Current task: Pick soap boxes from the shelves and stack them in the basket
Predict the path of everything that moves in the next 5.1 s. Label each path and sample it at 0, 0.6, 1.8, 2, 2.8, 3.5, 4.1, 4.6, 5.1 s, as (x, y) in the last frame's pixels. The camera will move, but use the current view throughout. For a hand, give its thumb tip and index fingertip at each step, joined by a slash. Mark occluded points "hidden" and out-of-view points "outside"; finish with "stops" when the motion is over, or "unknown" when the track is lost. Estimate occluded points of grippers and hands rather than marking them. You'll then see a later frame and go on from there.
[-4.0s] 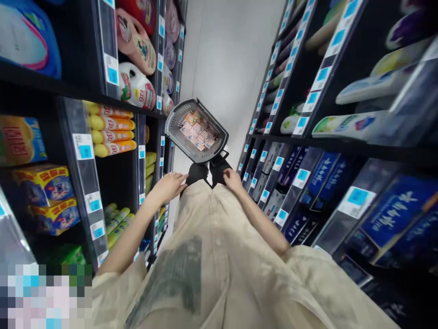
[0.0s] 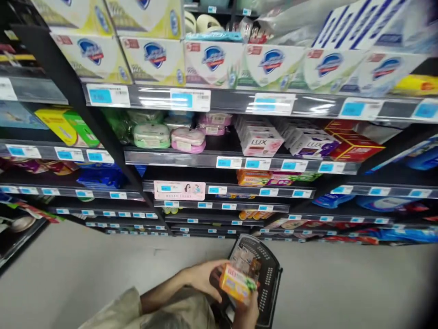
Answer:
orange wrapped soap bar: (237, 284) (213, 274) (208, 269) (197, 257) (185, 266) (187, 266) (198, 270) (205, 278) (211, 283)
left hand: (220, 314)/(233, 265) (199, 290)/(209, 256) (204, 277)/(211, 260) (199, 282)/(202, 254) (175, 295)/(191, 255) (180, 292)/(194, 256) (196, 285)/(204, 259) (198, 289)/(208, 266) (205, 265)/(210, 256)

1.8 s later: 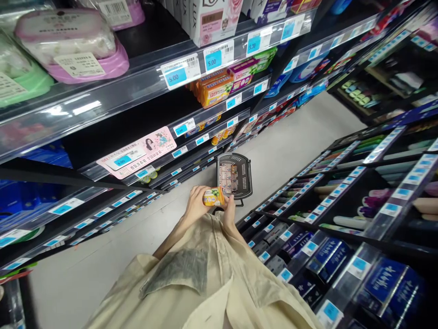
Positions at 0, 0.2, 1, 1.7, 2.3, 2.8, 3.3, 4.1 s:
orange wrapped soap bar: (213, 196) (200, 196) (196, 209) (198, 208) (207, 203) (215, 204) (221, 203) (224, 198)
left hand: (213, 203)/(212, 189) (212, 208)/(202, 191) (201, 231)/(195, 198) (204, 226)/(198, 197) (211, 212)/(206, 193) (215, 214)/(214, 196) (212, 197)/(211, 189) (225, 203)/(216, 189)
right hand: (232, 194)/(216, 193) (233, 193)/(215, 197) (230, 198)/(217, 203) (232, 198)/(217, 202) (216, 212)/(204, 202) (229, 204)/(220, 197) (235, 202)/(226, 195) unknown

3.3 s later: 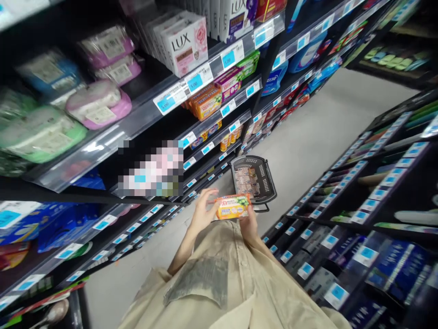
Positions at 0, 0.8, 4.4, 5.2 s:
left hand: (220, 200)/(219, 193) (235, 205)/(226, 193) unknown

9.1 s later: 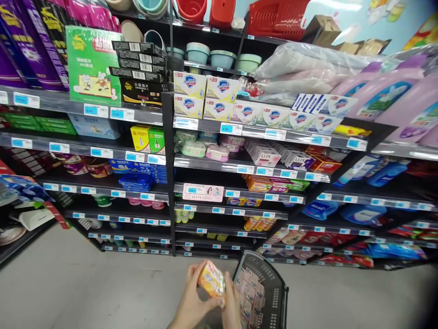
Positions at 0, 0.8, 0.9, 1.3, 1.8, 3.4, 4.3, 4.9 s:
orange wrapped soap bar: (213, 281) (213, 312) (214, 313) (218, 306) (215, 299) (204, 316) (216, 326) (191, 303)
left hand: (215, 297)/(208, 261) (197, 287)/(206, 290) (200, 286)/(208, 288) (204, 302)/(214, 287) (199, 313)/(221, 290) (205, 308)/(202, 291) outside/(219, 314) (195, 300)/(191, 292)
right hand: (224, 274)/(216, 275) (230, 295)/(214, 298) unknown

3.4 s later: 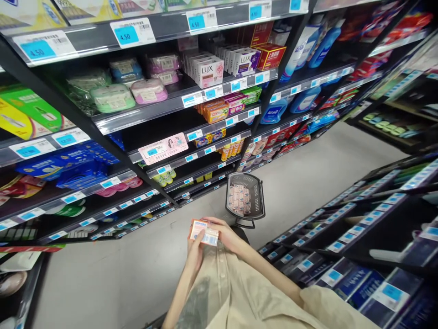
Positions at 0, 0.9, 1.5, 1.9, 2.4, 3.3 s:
orange wrapped soap bar: (205, 233) (217, 232) (195, 231) (198, 231) (219, 225) (223, 228)
left hand: (204, 229)/(200, 220) (209, 240)/(217, 224) (197, 228)/(194, 225) (196, 226)/(197, 223) (211, 222)/(215, 222) (218, 220)/(214, 222)
right hand: (207, 225)/(202, 220) (216, 220)/(214, 222) (205, 225)/(208, 223) (202, 233)/(205, 234) (226, 210)/(220, 222) (234, 213)/(233, 228)

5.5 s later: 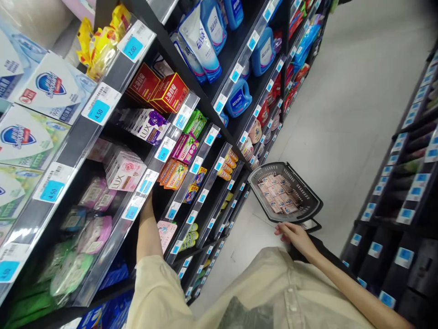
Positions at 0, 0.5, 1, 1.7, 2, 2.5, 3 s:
right hand: (277, 223)/(276, 230) (297, 219)/(295, 221) (317, 204)/(316, 203) (334, 232)/(338, 238) (295, 217)/(296, 217) (291, 203)/(295, 198) (295, 205)/(302, 201)

